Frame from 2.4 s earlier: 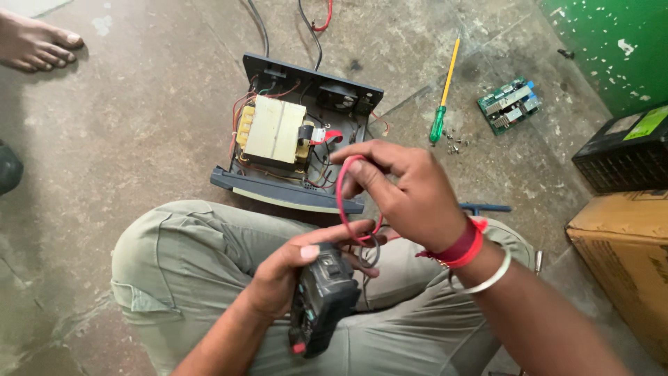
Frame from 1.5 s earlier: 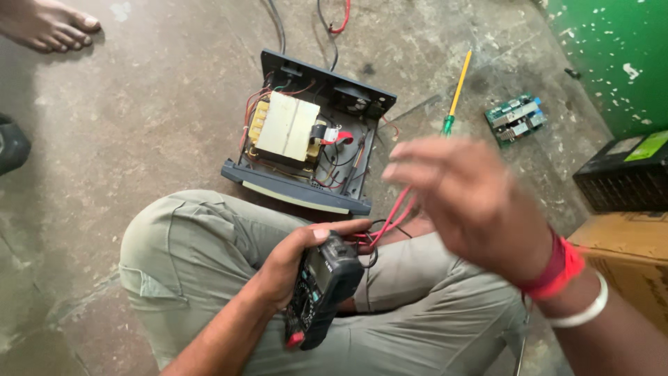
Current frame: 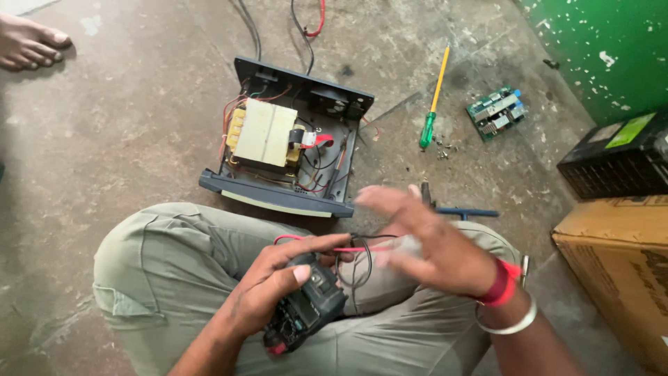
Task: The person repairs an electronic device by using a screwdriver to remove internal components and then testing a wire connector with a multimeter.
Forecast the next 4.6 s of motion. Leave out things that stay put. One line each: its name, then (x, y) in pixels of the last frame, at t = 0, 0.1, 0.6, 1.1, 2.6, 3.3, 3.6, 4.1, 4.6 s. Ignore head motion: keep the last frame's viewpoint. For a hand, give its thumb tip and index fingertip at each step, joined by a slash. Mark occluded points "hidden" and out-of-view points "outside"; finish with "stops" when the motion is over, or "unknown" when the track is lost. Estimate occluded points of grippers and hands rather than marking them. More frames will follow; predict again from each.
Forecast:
black digital multimeter: (305, 305) (307, 309) (62, 343) (5, 329) (302, 168) (307, 193) (316, 207) (317, 193) (312, 185)
red test probe with lead: (355, 249) (361, 255) (450, 220) (458, 201) (450, 187) stops
black test probe with lead: (360, 266) (363, 269) (438, 229) (486, 205) (432, 178) stops
left hand: (304, 275)/(342, 238) (305, 282)/(344, 241) (99, 257)/(148, 200) (71, 239)/(97, 183) (249, 133)/(285, 121) (286, 131)/(317, 144) (314, 147)/(336, 166) (286, 136)/(319, 145) (276, 133)/(309, 141)
right hand: (384, 255)/(372, 205) (374, 277)/(354, 228) (460, 225)/(450, 193) (530, 197)/(520, 174) (311, 185)/(314, 171) (317, 212)/(299, 198) (328, 226)/(310, 219) (313, 213)/(311, 201) (309, 206)/(309, 192)

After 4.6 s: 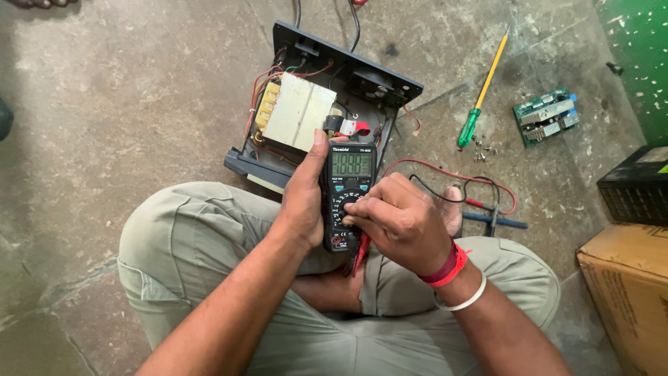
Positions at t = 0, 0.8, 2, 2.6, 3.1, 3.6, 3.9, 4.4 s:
black digital multimeter: (349, 196) (339, 182) (339, 172) (340, 169) (324, 163) (335, 158) (322, 189) (324, 155)
left hand: (318, 134)/(351, 146) (296, 130)/(327, 128) (311, 136)/(317, 121) (294, 128)/(317, 112) (260, 115)/(312, 104) (321, 145)/(325, 128) (309, 149)/(303, 139) (321, 148)/(323, 131)
right hand: (346, 224)/(350, 211) (342, 199)/(362, 198) (344, 188)/(360, 192) (368, 178)/(372, 185) (348, 210)/(353, 176) (338, 217)/(339, 191) (327, 247)/(339, 205) (315, 214)/(328, 191)

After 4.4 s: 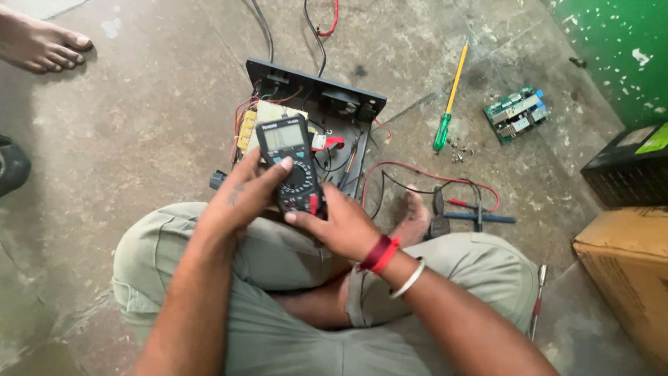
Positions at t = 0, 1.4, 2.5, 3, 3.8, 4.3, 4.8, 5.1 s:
black digital multimeter: (291, 167) (264, 141) stops
red test probe with lead: (463, 205) (493, 169) (350, 134) (422, 150) (415, 184) (417, 186) (412, 185) (410, 183)
black test probe with lead: (444, 191) (492, 175) (334, 160) (345, 147) (359, 180) (359, 183) stops
left hand: (287, 161)/(290, 145) (299, 224)/(305, 218) (335, 125)/(363, 130) (346, 135)/(351, 123) (354, 139)/(355, 132) (358, 143)/(357, 141) stops
right hand: (290, 222)/(304, 200) (499, 165)/(503, 155) (379, 209)/(374, 203) (396, 129)/(385, 121) (375, 159)/(369, 144) (379, 163)/(376, 152) (376, 164)/(375, 146) (377, 164)/(376, 146)

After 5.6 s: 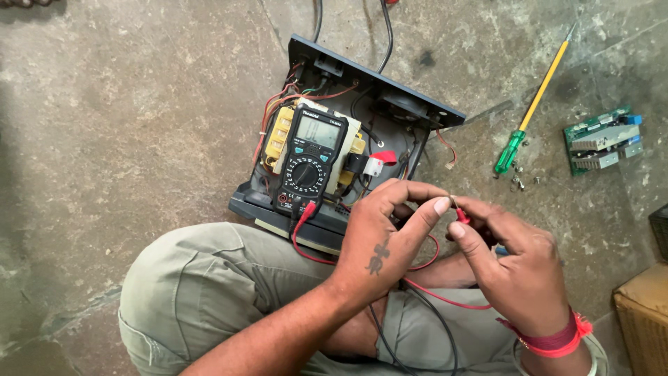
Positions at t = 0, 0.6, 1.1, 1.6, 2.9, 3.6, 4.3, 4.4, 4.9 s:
red test probe with lead: (463, 217) (458, 227) (504, 181) (414, 203) (438, 195) (434, 220) stops
black test probe with lead: (404, 218) (403, 218) (372, 184) (307, 147) (381, 184) (383, 214) (377, 198) (374, 199) (371, 182)
white connector with multicolored wires: hidden hidden hidden hidden (422, 192) (418, 228) (405, 201) (404, 196) (401, 190)
left hand: (443, 206)/(442, 198) (443, 212)/(440, 207) (379, 160)/(392, 145) (302, 120)/(321, 101) (381, 181)/(398, 164) (404, 228)/(409, 213) (405, 208)/(397, 188) (405, 202)/(398, 186) (394, 188)/(398, 185)
right hand: (455, 228)/(461, 202) (446, 241)/(453, 210) (488, 187)/(479, 178) (412, 208)/(397, 182) (411, 199)/(405, 188) (413, 229)/(401, 221) (408, 222)/(400, 201) (407, 218)/(400, 204) (403, 225)/(396, 216)

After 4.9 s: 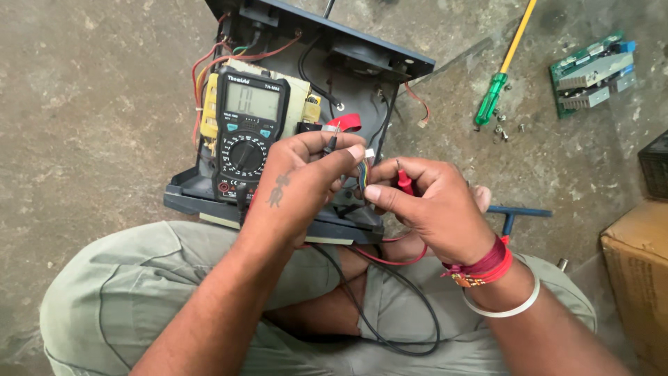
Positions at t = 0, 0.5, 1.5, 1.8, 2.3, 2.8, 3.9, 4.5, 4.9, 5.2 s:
red test probe with lead: (406, 184) (437, 160) (392, 196) (391, 195) (391, 191) (393, 181) (404, 187) stops
black test probe with lead: (330, 147) (331, 151) (327, 151) (327, 151) (329, 152) (332, 153) (342, 145) (341, 148) (348, 149) (350, 148)
white connector with multicolored wires: (366, 154) (367, 152) (368, 149) (369, 149) (369, 148) (373, 151) (376, 137) stops
left hand: (356, 152)/(362, 148) (355, 152)/(364, 155) (357, 147)/(363, 154) (358, 148)/(364, 154) (359, 148)/(365, 150) (363, 151)/(368, 151) (352, 145)/(368, 130) (345, 140)/(370, 134) (344, 147)/(371, 132) (345, 148)/(369, 133)
right hand: (372, 193)/(364, 183) (422, 167)/(412, 121) (384, 187)/(373, 161) (385, 185)/(371, 161) (388, 181)/(371, 157) (386, 186)/(377, 140) (390, 171)/(382, 131) stops

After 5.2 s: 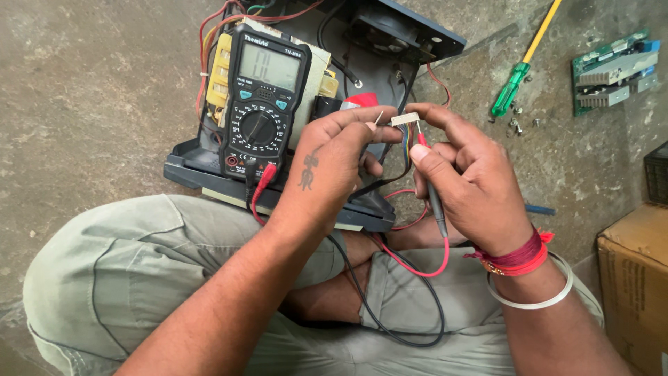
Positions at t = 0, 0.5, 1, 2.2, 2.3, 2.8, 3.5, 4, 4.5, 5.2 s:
red test probe with lead: (428, 173) (429, 174) (429, 174) (423, 177) (421, 177) (415, 177) (409, 173) (408, 172) stops
black test probe with lead: (373, 127) (374, 127) (378, 129) (397, 138) stops
left hand: (368, 127)/(393, 113) (370, 127)/(395, 113) (375, 128)/(396, 114) (390, 133)/(405, 132) (390, 132)/(406, 135) (391, 133)/(409, 127) (387, 128)/(399, 124) (385, 129)/(399, 118) (384, 129)/(399, 117) (386, 129)/(409, 118)
right hand: (417, 155)/(409, 113) (416, 156)/(409, 114) (416, 157)/(409, 114) (409, 158)/(405, 114) (409, 158)/(404, 115) (406, 158)/(404, 113) (400, 152)/(401, 108) (399, 154)/(400, 112) (400, 152)/(404, 111) (402, 150)/(405, 108)

